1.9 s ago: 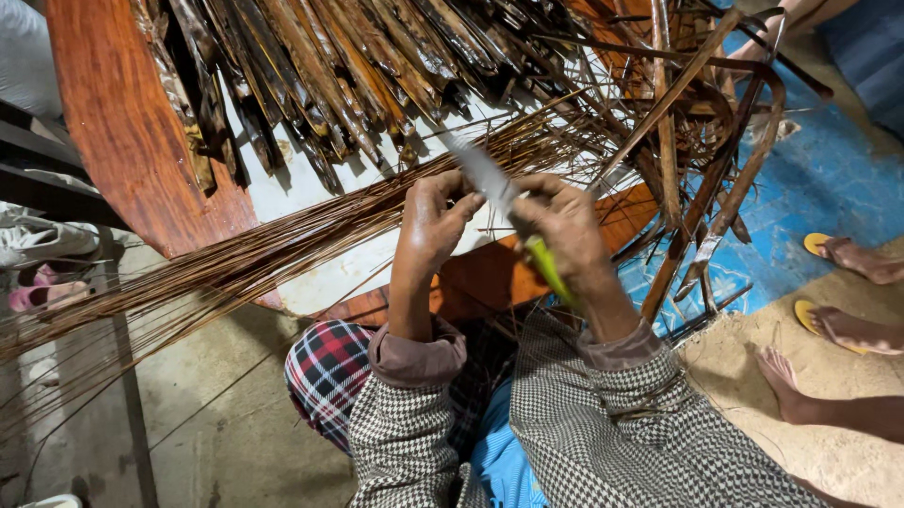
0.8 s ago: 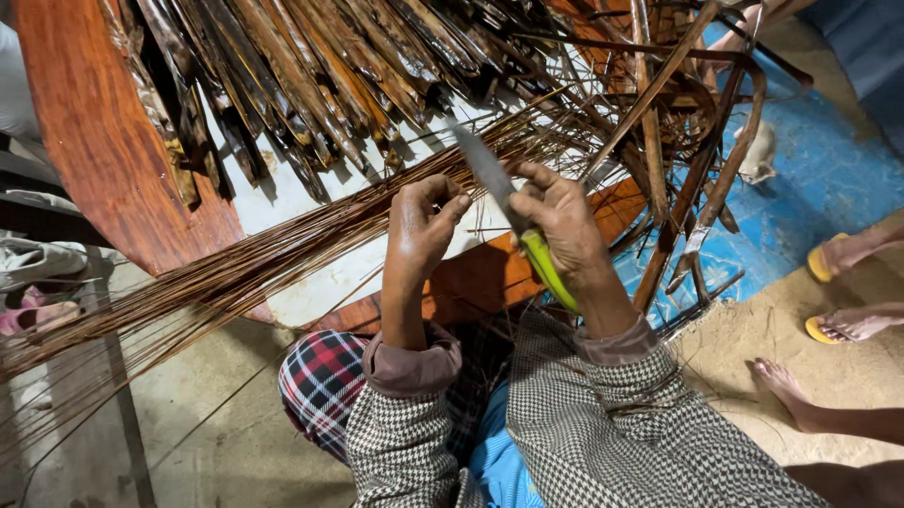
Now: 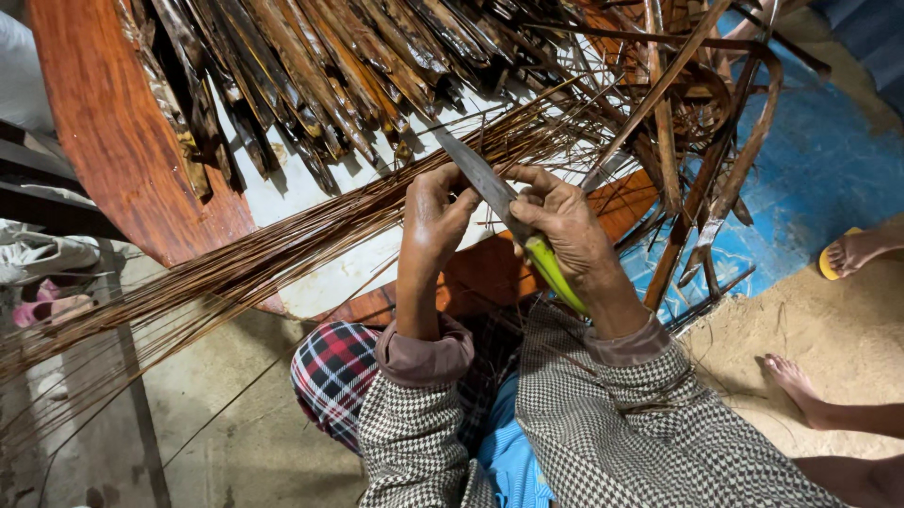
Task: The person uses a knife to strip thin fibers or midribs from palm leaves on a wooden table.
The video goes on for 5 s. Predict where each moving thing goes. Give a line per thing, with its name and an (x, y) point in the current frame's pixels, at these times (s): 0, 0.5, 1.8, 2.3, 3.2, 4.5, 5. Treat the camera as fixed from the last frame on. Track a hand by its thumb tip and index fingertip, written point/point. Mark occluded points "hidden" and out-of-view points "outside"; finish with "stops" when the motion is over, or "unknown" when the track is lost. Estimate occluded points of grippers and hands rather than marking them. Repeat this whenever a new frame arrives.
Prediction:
knife with lime-green handle: (517, 223) (521, 226) (516, 226) (524, 217) (516, 226) (551, 222) (540, 231)
single thin brown palm midrib: (455, 195) (457, 191) (466, 195) (467, 187) (464, 191) (379, 167) (474, 169)
left hand: (493, 183)/(495, 186) (490, 180)/(492, 183) (495, 186)/(492, 188) (490, 189)/(488, 194) (500, 179)/(493, 191) (455, 170)/(460, 167) (483, 163)/(473, 149)
right hand: (509, 206)/(505, 175) (510, 210)/(505, 178) (514, 199)/(512, 186) (522, 184)/(528, 172) (508, 202)/(510, 173) (545, 186)/(539, 179) (532, 192)/(526, 188)

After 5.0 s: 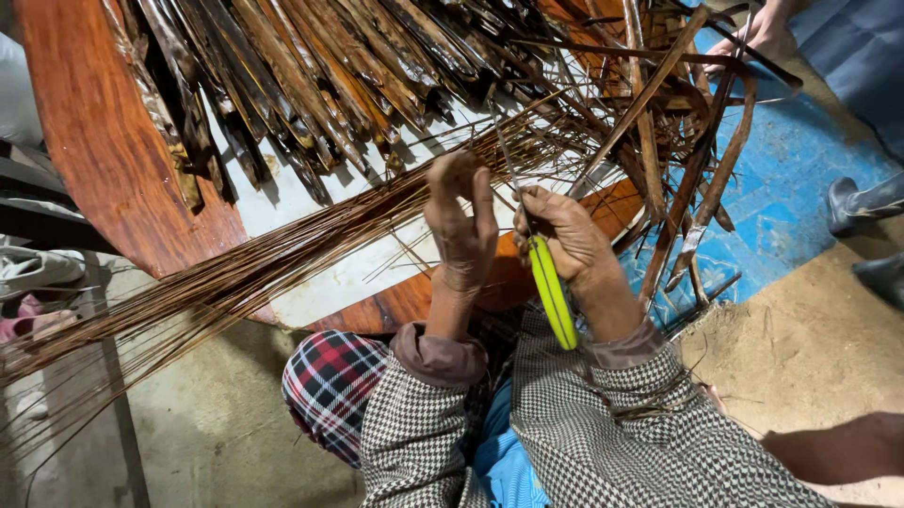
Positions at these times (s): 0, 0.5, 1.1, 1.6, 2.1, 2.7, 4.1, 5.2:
knife with lime-green handle: (534, 237) (522, 251) (562, 210) (521, 218) (522, 218) (537, 206) (515, 241) (513, 241)
single thin brown palm midrib: (469, 176) (477, 161) (442, 186) (471, 183) (464, 187) (464, 193) stops
left hand: (478, 170)/(469, 156) (472, 160)/(482, 156) (435, 175)/(434, 174) (465, 192)/(468, 189) (457, 197)/(459, 203) (454, 209)/(459, 208) (468, 206)/(469, 208) (463, 207)/(465, 207)
right hand: (525, 199)/(520, 196) (510, 210)/(500, 205) (565, 194)/(557, 173) (518, 198)/(515, 170) (516, 196)/(516, 167) (529, 191)/(528, 164) (505, 222)/(502, 190) (505, 224)/(501, 190)

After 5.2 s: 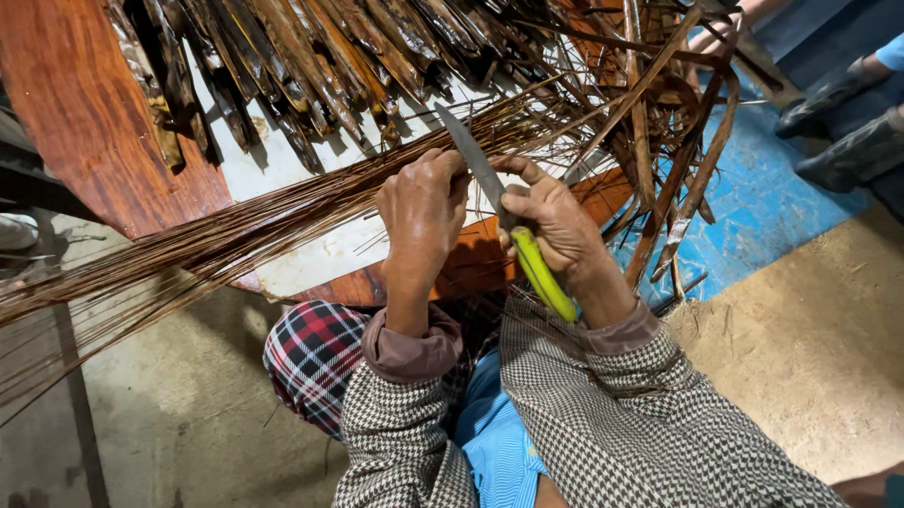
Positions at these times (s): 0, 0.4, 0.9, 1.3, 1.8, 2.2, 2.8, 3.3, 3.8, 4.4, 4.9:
knife with lime-green handle: (510, 217) (517, 214) (512, 220) (517, 209) (520, 210) (525, 211) (549, 190) (542, 194) (497, 227) (517, 207) (516, 214)
single thin brown palm midrib: (468, 169) (464, 169) (467, 171) (470, 171) (469, 171) (461, 172) (446, 174) (445, 176) (454, 179) stops
left hand: (461, 180)/(463, 181) (457, 179)/(459, 181) (461, 177)/(463, 179) (462, 180)/(463, 185) (461, 177)/(464, 181) (457, 177)/(458, 184) (434, 181)/(436, 187) (434, 187)/(434, 190) (452, 185)/(447, 189) stops
right hand: (503, 199)/(501, 165) (509, 194)/(503, 163) (506, 194)/(500, 168) (511, 188)/(508, 170) (510, 189)/(509, 170) (518, 185)/(519, 168) (547, 170)/(548, 155) (545, 171)/(549, 154) (487, 204)/(485, 172) (513, 185)/(507, 154) (512, 187)/(511, 152)

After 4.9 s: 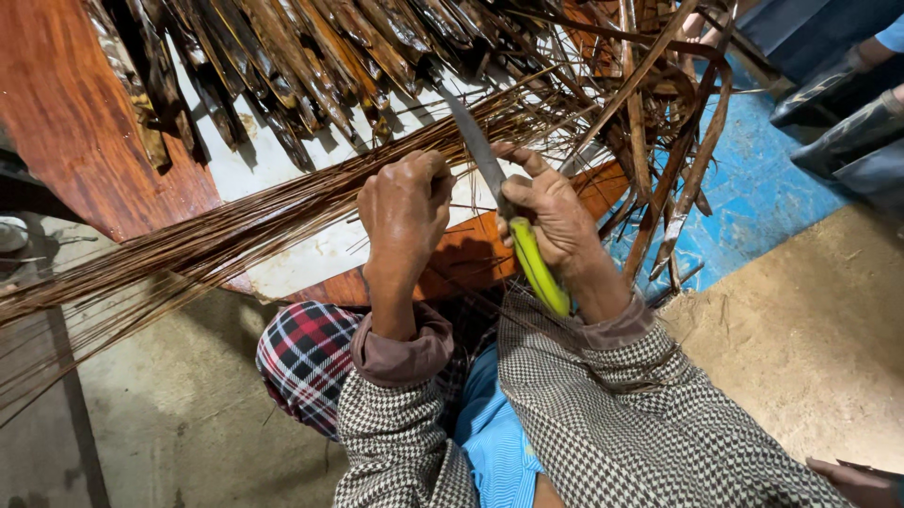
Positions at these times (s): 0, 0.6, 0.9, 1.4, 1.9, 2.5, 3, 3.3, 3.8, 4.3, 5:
knife with lime-green handle: (511, 210) (519, 200) (511, 209) (523, 205) (504, 218) (505, 223) (508, 222) (525, 211) (549, 188) (510, 216) (529, 206)
left hand: (446, 185)/(440, 188) (450, 183)/(444, 188) (449, 182)/(442, 187) (452, 185)/(444, 188) (460, 182)/(453, 184) stops
right hand: (508, 183)/(506, 147) (516, 176)/(520, 149) (503, 186)/(502, 154) (517, 185)/(515, 158) (497, 194)/(497, 161) (498, 198)/(494, 166) (501, 193)/(497, 161) (516, 183)/(510, 155) (548, 165)/(547, 137) (501, 191)/(493, 160) (525, 180)/(522, 152)

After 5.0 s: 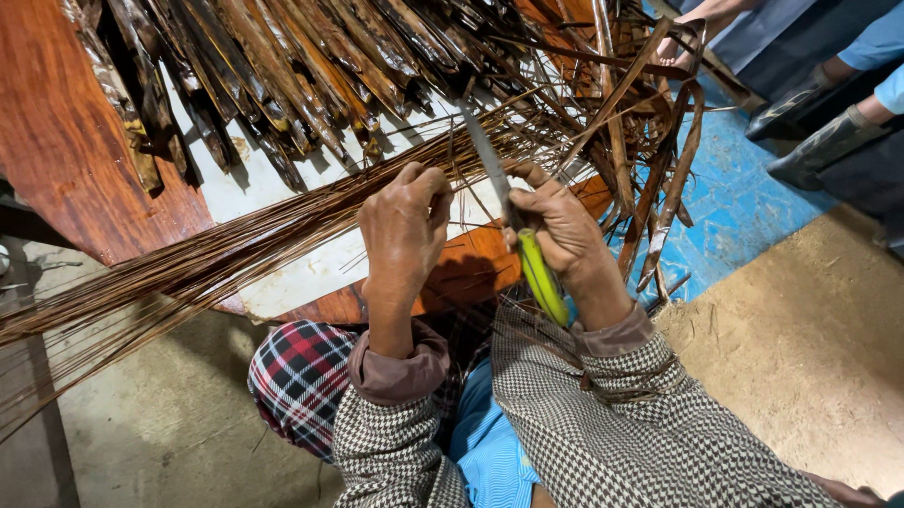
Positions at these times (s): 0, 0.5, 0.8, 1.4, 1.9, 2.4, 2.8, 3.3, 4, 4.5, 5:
knife with lime-green handle: (517, 220) (522, 217) (514, 220) (534, 213) (512, 228) (532, 216) (554, 202) (534, 212) (504, 234) (526, 217) (525, 214)
right hand: (512, 194)/(508, 168) (519, 191)/(515, 164) (509, 194)/(506, 164) (530, 188)/(530, 166) (507, 203)/(505, 176) (526, 188)/(523, 165) (550, 175)/(551, 151) (529, 186)/(526, 159) (495, 205)/(491, 172) (519, 196)/(513, 162) (526, 190)/(524, 158)

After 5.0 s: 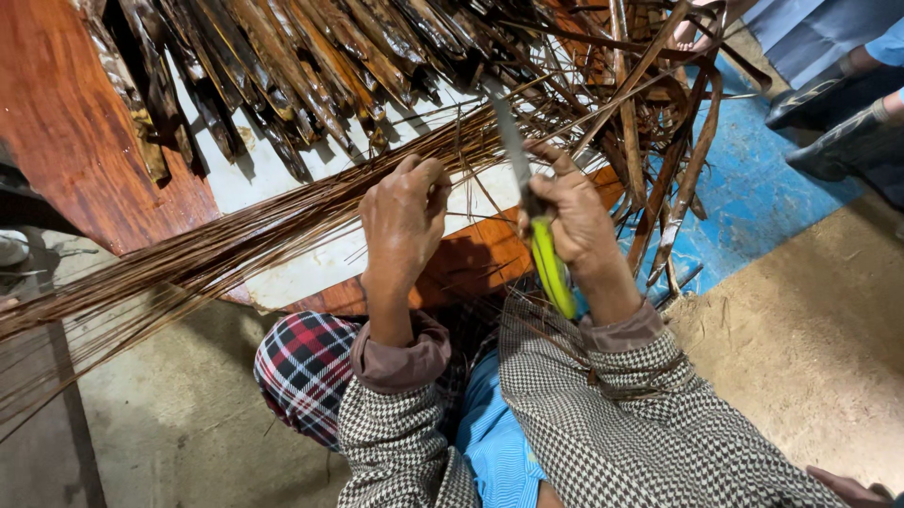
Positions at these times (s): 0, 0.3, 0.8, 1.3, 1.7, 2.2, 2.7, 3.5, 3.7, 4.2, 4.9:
knife with lime-green handle: (533, 206) (540, 203) (549, 200) (527, 213) (519, 217) (522, 217) (550, 197) (533, 203) (539, 196) (506, 227) (517, 222)
left hand: (442, 190)/(446, 191) (448, 196)/(447, 196) (440, 196)/(440, 197) (457, 191)/(457, 188) (453, 197)/(453, 198) (448, 201)/(447, 203) (439, 201)/(437, 203) (460, 195)/(459, 193) (459, 196)/(459, 197) (473, 193)/(468, 190) (481, 181)/(479, 180)
right hand: (534, 181)/(532, 148) (538, 177)/(536, 145) (550, 172)/(548, 142) (523, 184)/(518, 155) (518, 187)/(516, 158) (518, 184)/(510, 156) (547, 171)/(546, 143) (529, 175)/(524, 149) (537, 173)/(537, 143) (500, 201)/(499, 172) (509, 192)/(505, 164)

